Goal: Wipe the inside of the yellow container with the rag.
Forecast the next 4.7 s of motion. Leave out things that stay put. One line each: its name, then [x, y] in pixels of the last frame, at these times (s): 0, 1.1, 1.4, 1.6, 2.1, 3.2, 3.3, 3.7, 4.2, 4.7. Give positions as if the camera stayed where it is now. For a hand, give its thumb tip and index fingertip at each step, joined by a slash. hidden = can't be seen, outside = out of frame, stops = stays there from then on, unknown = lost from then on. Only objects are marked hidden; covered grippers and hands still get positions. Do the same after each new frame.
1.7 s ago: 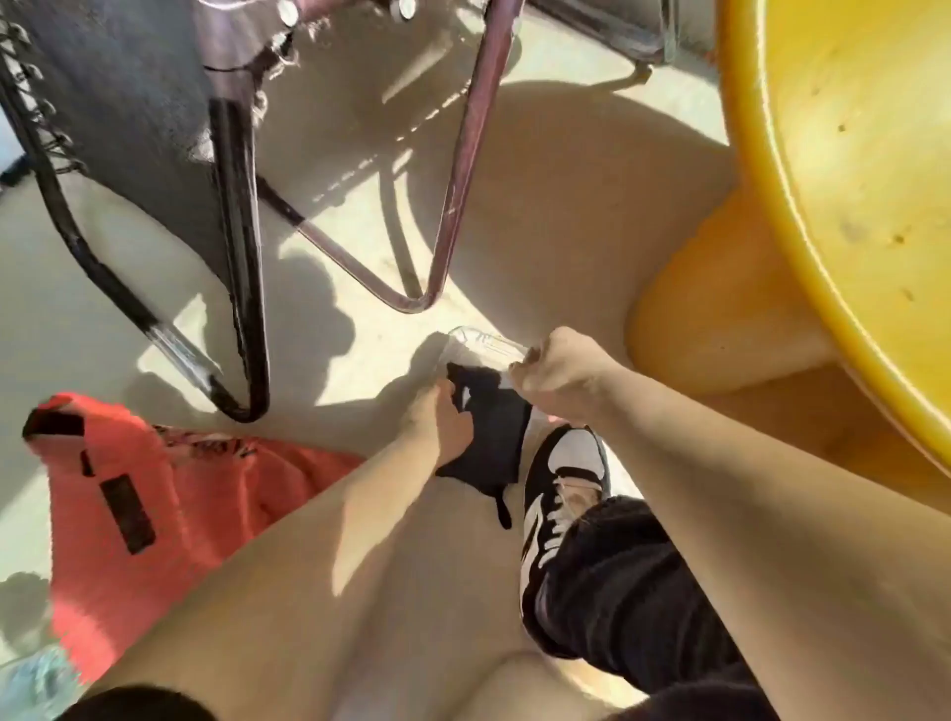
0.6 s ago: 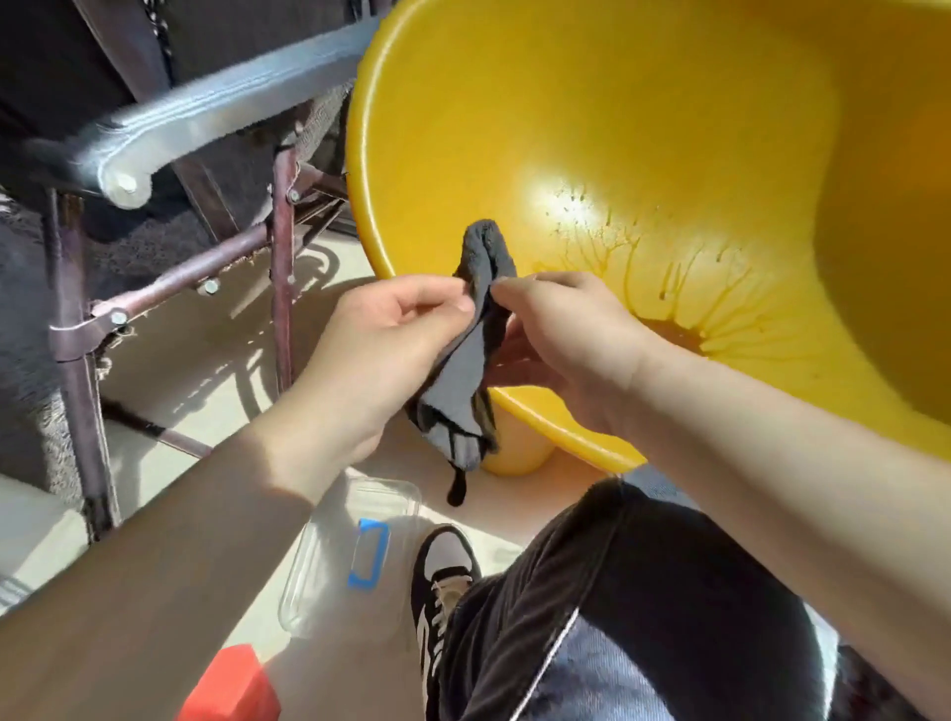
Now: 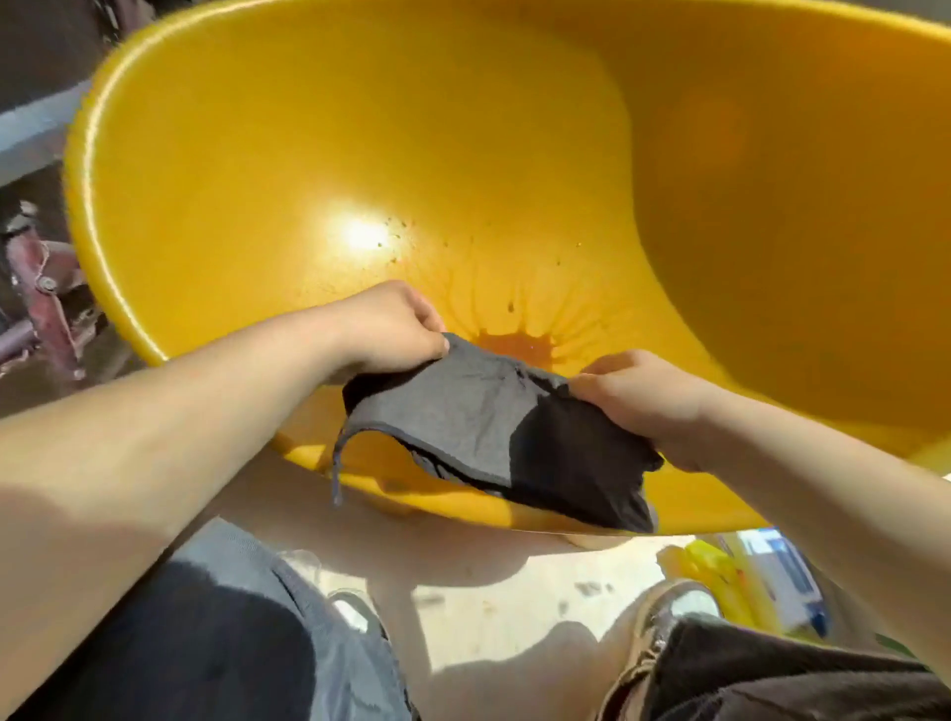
dark gray rag: [502, 431] [531, 402] [493, 324] [555, 372] [516, 389] [324, 449] [325, 409] [309, 328] [293, 264] [277, 306]
left hand: [450, 348]/[441, 355] [579, 396]/[575, 362] [498, 307]/[491, 295] [570, 359]/[563, 339] [523, 377]/[515, 359] [269, 312]/[276, 296] [261, 316]/[274, 300] [197, 258]/[226, 241] [197, 239]/[217, 214] [208, 222]/[220, 187]
right hand: [581, 391]/[580, 410] [624, 381]/[631, 392] [610, 379]/[626, 390] [615, 384]/[627, 391] [591, 390]/[603, 397] [310, 433]/[333, 396] [314, 394]/[333, 374] [276, 336]/[302, 318] [259, 239]/[289, 241] [247, 311]/[274, 293]

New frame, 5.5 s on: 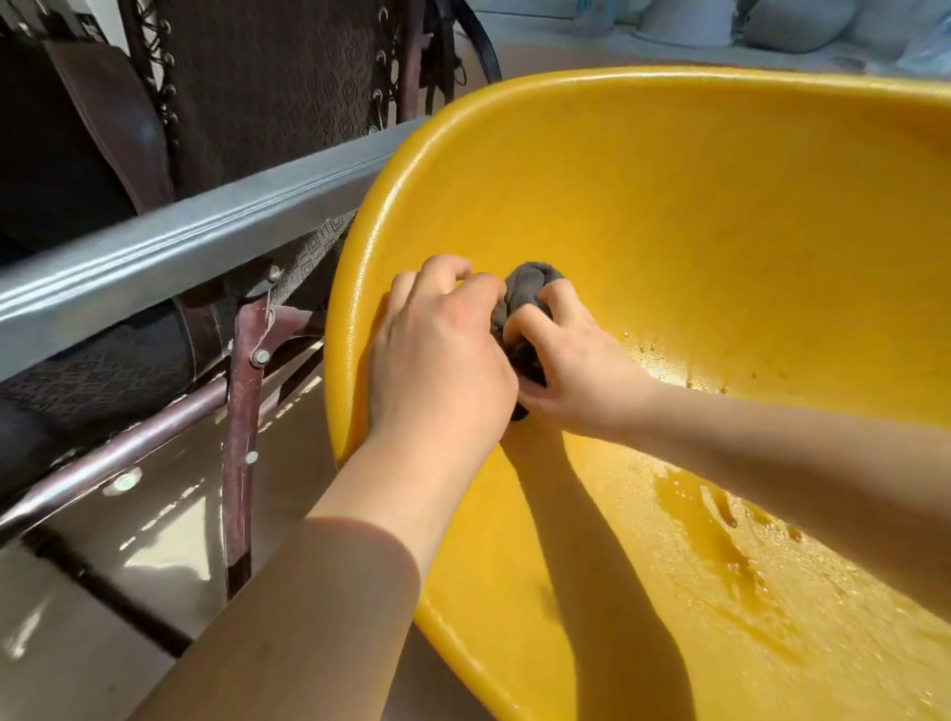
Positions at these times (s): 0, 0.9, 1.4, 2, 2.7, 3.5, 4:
dark gray rag: [523, 330] [639, 330] [632, 486] [697, 207] [784, 193] [893, 277] [698, 563]
left hand: [463, 327]/[493, 293] [602, 392]/[620, 369] [595, 412]/[612, 379] [582, 416]/[594, 360] [623, 426]/[636, 365] [669, 404]/[665, 366] [647, 454]/[631, 411]
right hand: [496, 368]/[516, 335] [642, 359]/[653, 323] [617, 515]/[629, 479] [673, 235]/[700, 195] [777, 227]/[797, 189] [834, 332]/[862, 308] [690, 590]/[705, 562]

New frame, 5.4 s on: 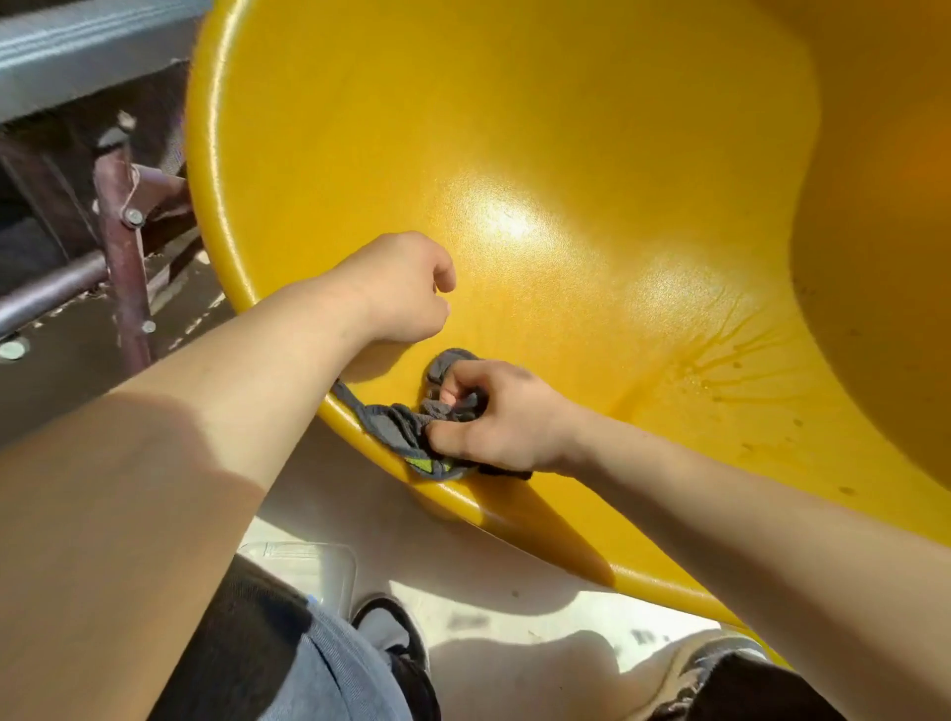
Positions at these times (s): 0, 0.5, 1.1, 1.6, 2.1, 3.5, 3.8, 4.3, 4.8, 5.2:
dark gray rag: [441, 424] [676, 541] [717, 374] [903, 484] outside [736, 319] [842, 385] [907, 278] outside outside
left hand: [446, 298]/[454, 282] [661, 506]/[663, 458] [728, 373]/[698, 343] [940, 487]/[875, 447] outside [761, 339]/[723, 329] [883, 434]/[835, 383] outside/[896, 285] outside [917, 195]/outside
right hand: [430, 432]/[452, 415] [696, 557]/[662, 510] [934, 429]/[925, 426] outside outside outside outside outside outside outside

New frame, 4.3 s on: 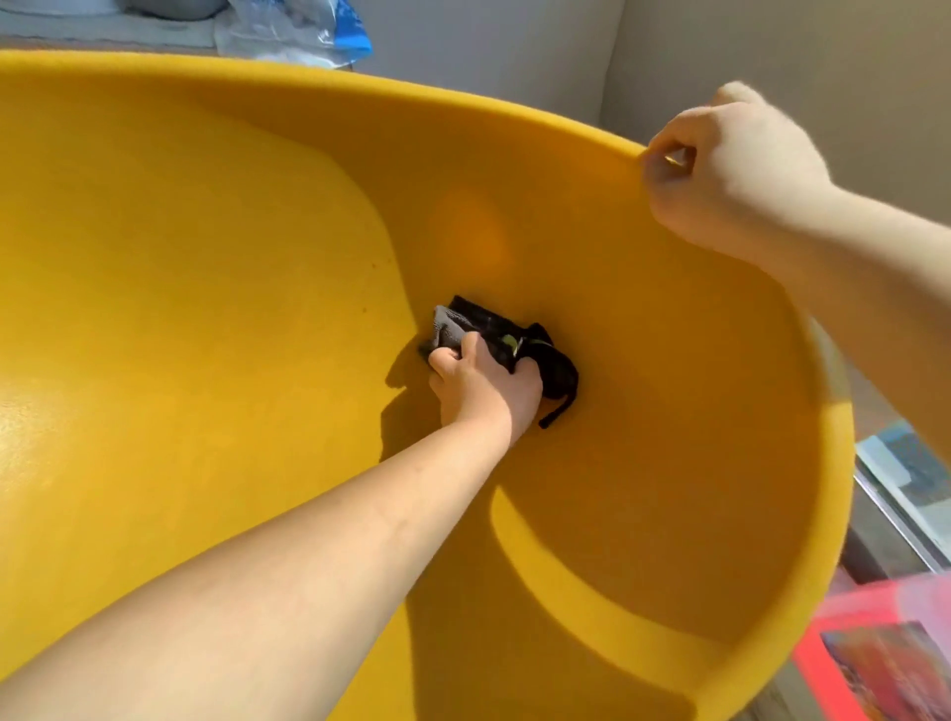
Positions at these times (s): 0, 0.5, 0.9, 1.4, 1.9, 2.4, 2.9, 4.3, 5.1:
dark gray rag: [499, 345] [587, 335] [523, 259] [374, 348] [579, 207] [426, 453] outside [279, 670] outside
left hand: [531, 353]/[497, 351] [598, 359]/[573, 311] [476, 270]/[504, 237] [363, 357]/[354, 314] [602, 249]/[578, 189] [420, 494]/[410, 445] outside/[298, 679] [81, 632]/[82, 617] outside
right hand: [667, 154]/[659, 142] [655, 172]/[656, 151] [548, 136]/[551, 117] [479, 246]/[490, 229] [727, 180]/[722, 169] [568, 389]/[549, 390] [323, 684]/[324, 663] outside/[245, 597] outside

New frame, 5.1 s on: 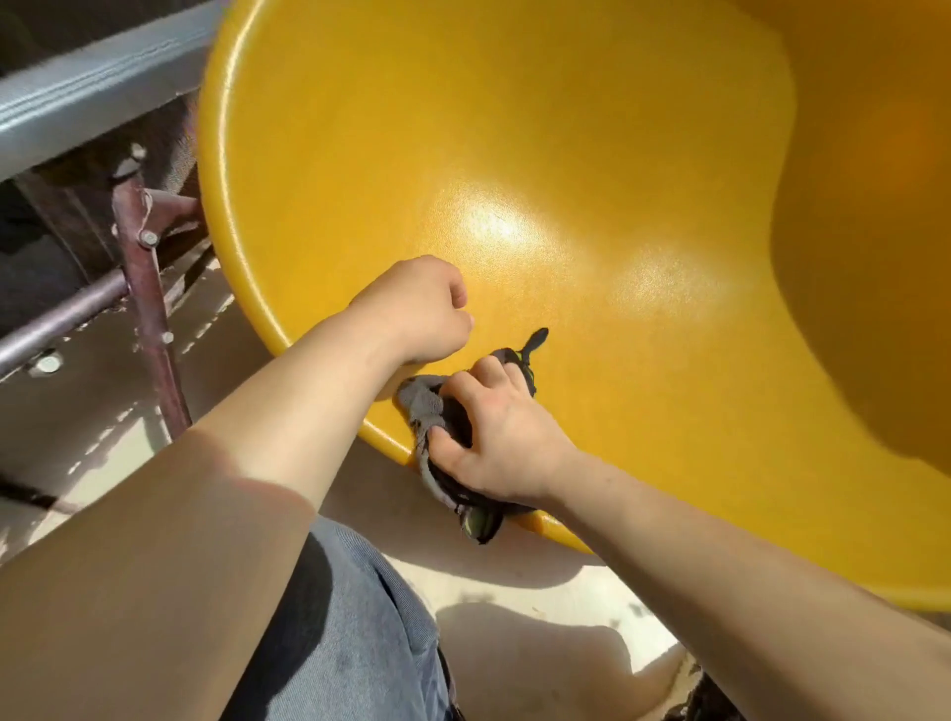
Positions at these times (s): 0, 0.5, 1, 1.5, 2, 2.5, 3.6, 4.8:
dark gray rag: [465, 439] [407, 362] [401, 255] [402, 88] [457, 71] [547, 175] [706, 378] outside
left hand: [470, 316]/[466, 306] [324, 219]/[344, 197] [335, 205]/[345, 166] [342, 195]/[343, 132] [345, 164]/[357, 159] [419, 202]/[424, 191] [572, 329]/[574, 325] [784, 399]/[791, 365]
right hand: [432, 435]/[448, 400] [366, 330]/[398, 320] [367, 238]/[392, 235] [378, 51]/[414, 53] [430, 48]/[466, 25] [531, 158]/[551, 123] [666, 360]/[687, 333] outside

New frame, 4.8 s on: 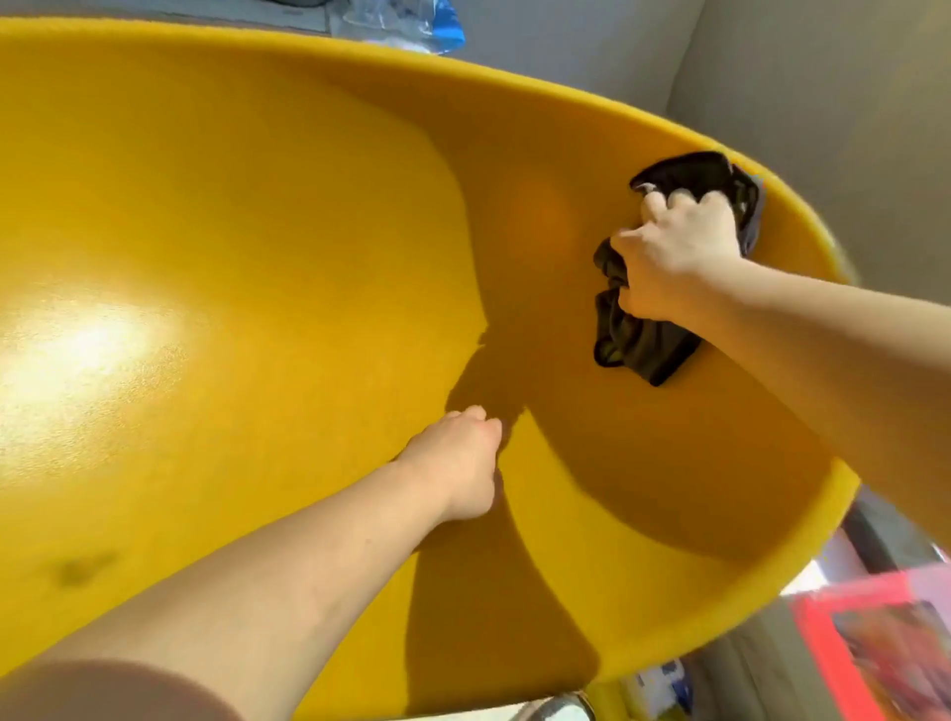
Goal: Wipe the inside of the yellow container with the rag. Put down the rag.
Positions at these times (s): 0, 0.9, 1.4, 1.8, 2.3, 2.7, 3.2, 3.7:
dark gray rag: [672, 268] outside [203, 559] [106, 572] [161, 553] [234, 549] [135, 548] outside
left hand: [492, 466]/[503, 426] [140, 576]/[201, 533] [101, 520]/[139, 474] outside/[86, 424] outside/[82, 477] [49, 531]/[49, 444] [188, 529]/[146, 372] outside
right hand: [624, 291]/[634, 250] [143, 657]/[192, 638] [278, 406]/[217, 496] [263, 552]/[271, 551] [274, 544]/[288, 521] [345, 494]/[364, 487] [189, 391]/[148, 474] outside

